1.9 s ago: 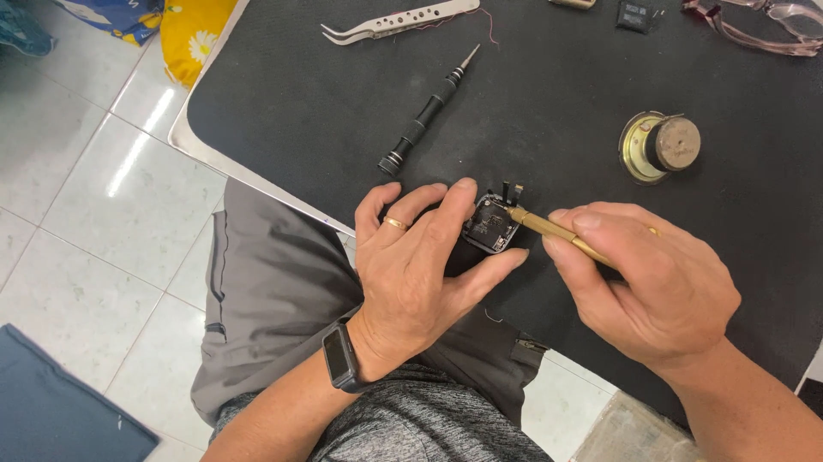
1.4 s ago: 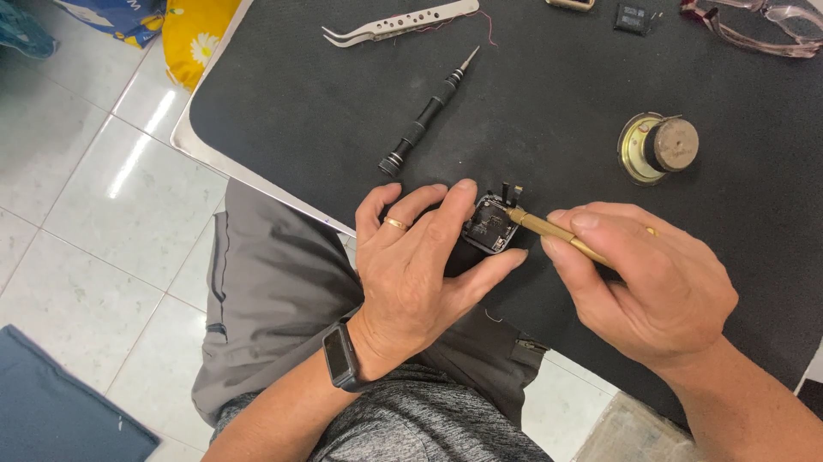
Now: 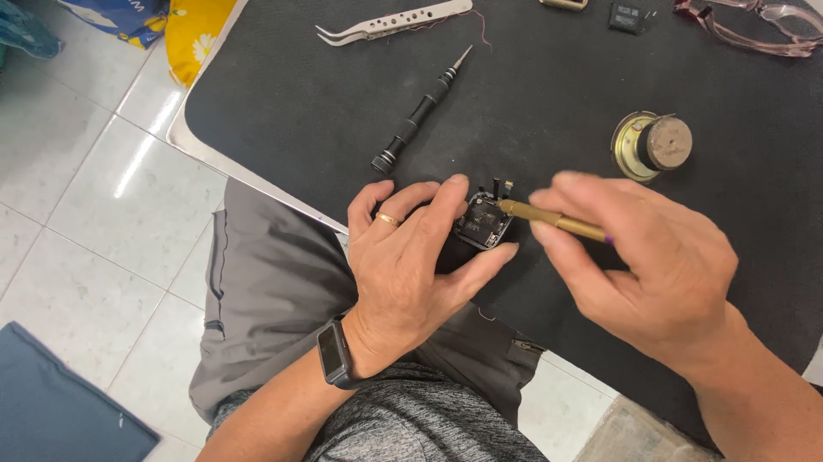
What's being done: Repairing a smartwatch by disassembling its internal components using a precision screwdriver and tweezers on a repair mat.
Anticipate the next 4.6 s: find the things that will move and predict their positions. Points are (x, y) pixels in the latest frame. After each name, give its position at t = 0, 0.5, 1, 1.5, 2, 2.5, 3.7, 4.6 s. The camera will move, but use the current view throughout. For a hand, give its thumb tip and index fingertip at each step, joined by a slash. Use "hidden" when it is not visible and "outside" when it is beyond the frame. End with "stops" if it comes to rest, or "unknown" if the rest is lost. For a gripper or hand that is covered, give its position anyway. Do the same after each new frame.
gold precision screwdriver: (566, 223) (562, 223) (560, 223) (562, 224) (561, 211) (564, 208) (561, 214) (700, 203)
dark gray open smartwatch case: (482, 221) (481, 221) (480, 220) (483, 220) (485, 218) (486, 218) (485, 220) (481, 141)
left hand: (513, 235)/(460, 184) (513, 235)/(458, 185) (511, 232)/(459, 184) (509, 231)/(461, 184) (479, 227)/(473, 224) (479, 230)/(471, 226) (476, 230)/(470, 227) (476, 267)/(446, 220)
right hand: (544, 208)/(567, 184) (523, 220)/(555, 191) (529, 200)/(553, 201) (536, 210)/(558, 199) (540, 196)/(558, 176) (532, 193)/(559, 190) (540, 200)/(569, 182) (703, 187)/(778, 129)

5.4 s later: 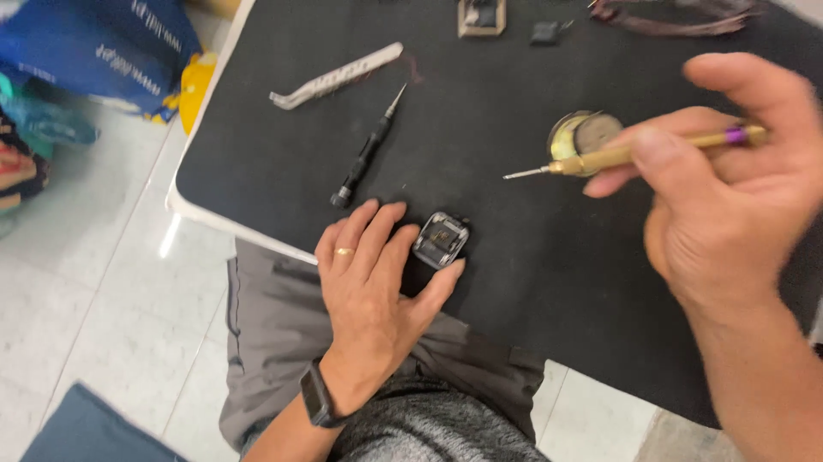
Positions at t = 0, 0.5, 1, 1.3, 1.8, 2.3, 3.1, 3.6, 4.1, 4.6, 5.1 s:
gold precision screwdriver: (637, 153) (659, 112) (683, 107) (689, 104) (696, 101) (691, 96) (700, 92) (701, 90) (705, 87) (698, 71) (666, 105)
gold open smartwatch case: (481, 15) (481, 15) (481, 15) (481, 15) (477, 40) (478, 39) (481, 39) (476, 38) outside (464, 244) (476, 267)
left hand: (460, 257)/(413, 234) (450, 158)/(427, 93) (475, 32)/(480, 3) outside (470, 45)/(465, 45) (480, 35)/(476, 48) (452, 9)/(448, 32) (467, 51)/(455, 30) outside/(492, 1) (468, 288)/(456, 210) (488, 305)/(469, 236)
right hand: (640, 132)/(697, 72) (681, 91)/(697, 53) (706, 88)/(724, 47) (712, 84)/(733, 43) (722, 79)/(744, 37) (715, 77)/(738, 37) (722, 74)/(746, 30) (725, 71)/(749, 32) (731, 65)/(752, 28) (713, 56)/(720, 75) (684, 91)/(704, 55)

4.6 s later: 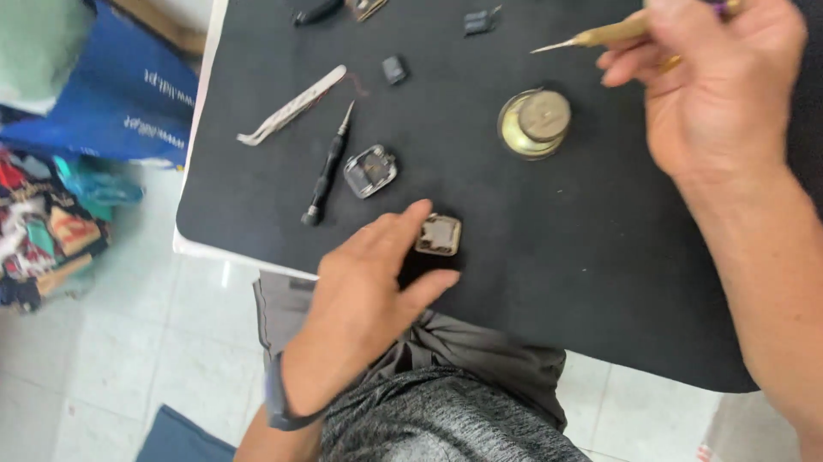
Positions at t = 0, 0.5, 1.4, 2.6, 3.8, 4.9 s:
gold precision screwdriver: (637, 26) (614, 65) (608, 78) (606, 85) (569, 192) (561, 193)
gold open smartwatch case: (438, 235) (449, 256) (445, 257) (430, 261) (440, 263) (434, 258)
left hand: (449, 275)/(423, 204) (470, 289)/(437, 226) (454, 271)/(436, 228) (454, 271)/(409, 231) (438, 275)/(420, 246) (443, 273)/(406, 239)
right hand: (647, 7)/(659, 25) (626, 48)/(641, 8) (623, 56)/(649, 28) (615, 67)/(632, 13) (570, 175)/(594, 126) (568, 174)/(588, 130)

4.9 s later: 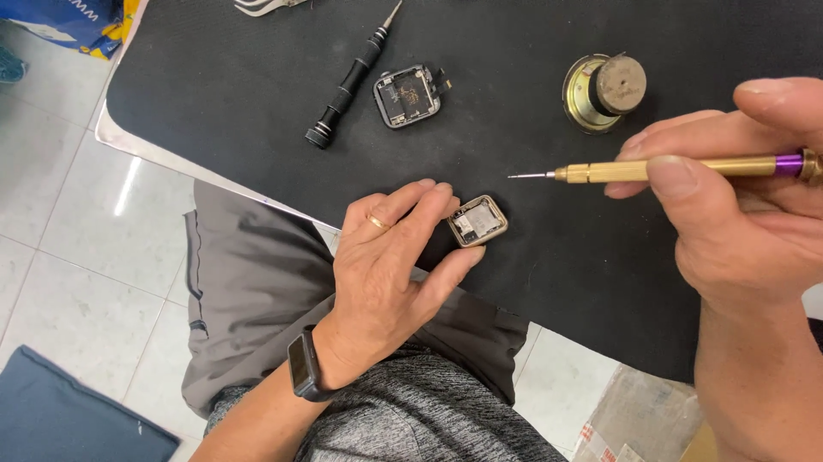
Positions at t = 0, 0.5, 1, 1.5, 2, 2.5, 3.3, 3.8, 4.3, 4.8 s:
gold precision screwdriver: (666, 169) (672, 171) (679, 172) (685, 175) (679, 173) (666, 163) (682, 159) (692, 154) (696, 145) (693, 137)
gold open smartwatch case: (477, 221) (476, 220) (485, 218) (473, 223) (478, 226) (484, 222) (486, 219) (519, 224) (496, 226) (505, 219)
left hand: (476, 241)/(447, 193) (465, 238)/(447, 196) (465, 243)/(464, 233) (458, 243)/(456, 238) (459, 253)/(458, 237) (461, 253)/(461, 236) (496, 246)/(477, 178) (510, 240)/(514, 200) (479, 224)/(479, 206) (483, 221)/(491, 194)
right hand: (673, 149)/(751, 94) (673, 154)/(755, 98) (680, 154)/(761, 95) (686, 163)/(775, 101) (681, 163)/(769, 98) (674, 153)/(746, 88) (688, 144)/(772, 83) (701, 131)/(784, 73) (734, 121)/(690, 129) (740, 113)/(693, 121)

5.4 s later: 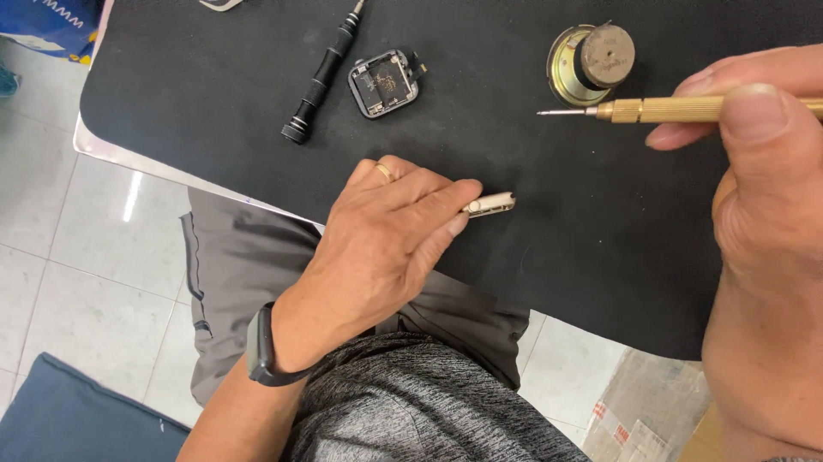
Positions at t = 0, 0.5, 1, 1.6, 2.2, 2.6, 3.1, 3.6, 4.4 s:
gold precision screwdriver: (692, 110) (704, 119) (696, 190) (530, 211) (525, 209) (522, 209) (517, 214) hidden hidden
left hand: (462, 216)/(475, 188) (465, 208)/(472, 183) (470, 208)/(474, 186) (471, 196)/(475, 182) (475, 191)/(479, 181) (476, 192)/(479, 185) (480, 199)/(479, 188) stops
right hand: (755, 82)/(697, 95) (782, 100)/(714, 101) (724, 177)/(681, 168) (555, 193)/(542, 188) (537, 194)/(535, 180) (532, 196)/(531, 182) (526, 196)/(524, 184) (532, 191)/(498, 195) (520, 197)/(508, 193)

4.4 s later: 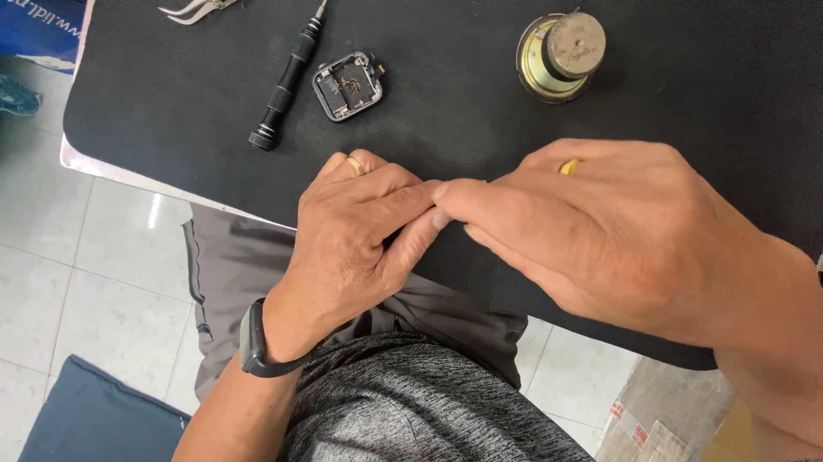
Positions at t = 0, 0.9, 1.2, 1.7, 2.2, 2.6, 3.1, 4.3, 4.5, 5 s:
gold precision screwdriver: hidden (482, 217) (577, 194) (647, 107) (645, 71) (646, 64) (648, 59) (660, 55) stops
gold open smartwatch case: hidden (457, 206) (470, 200) (472, 203) (469, 204) (465, 206) (466, 207) (485, 237) (491, 238) (496, 231)
left hand: (449, 205)/(448, 193) (449, 203)/(452, 189) (449, 203)/(454, 189) (452, 207)/(456, 195) (447, 203)/(457, 186) (445, 204)/(456, 188) (446, 208)/(456, 191) (449, 231)/(468, 234) (449, 226)/(477, 237) (456, 228)/(482, 220)
right hand: (476, 202)/(458, 198) (495, 204)/(484, 190) (557, 193)/(546, 126) (614, 89)/outside (639, 33)/outside (650, 33)/outside (658, 31)/outside (673, 18)/(685, 42) (671, 12)/(678, 27) (667, 17)/(680, 39)

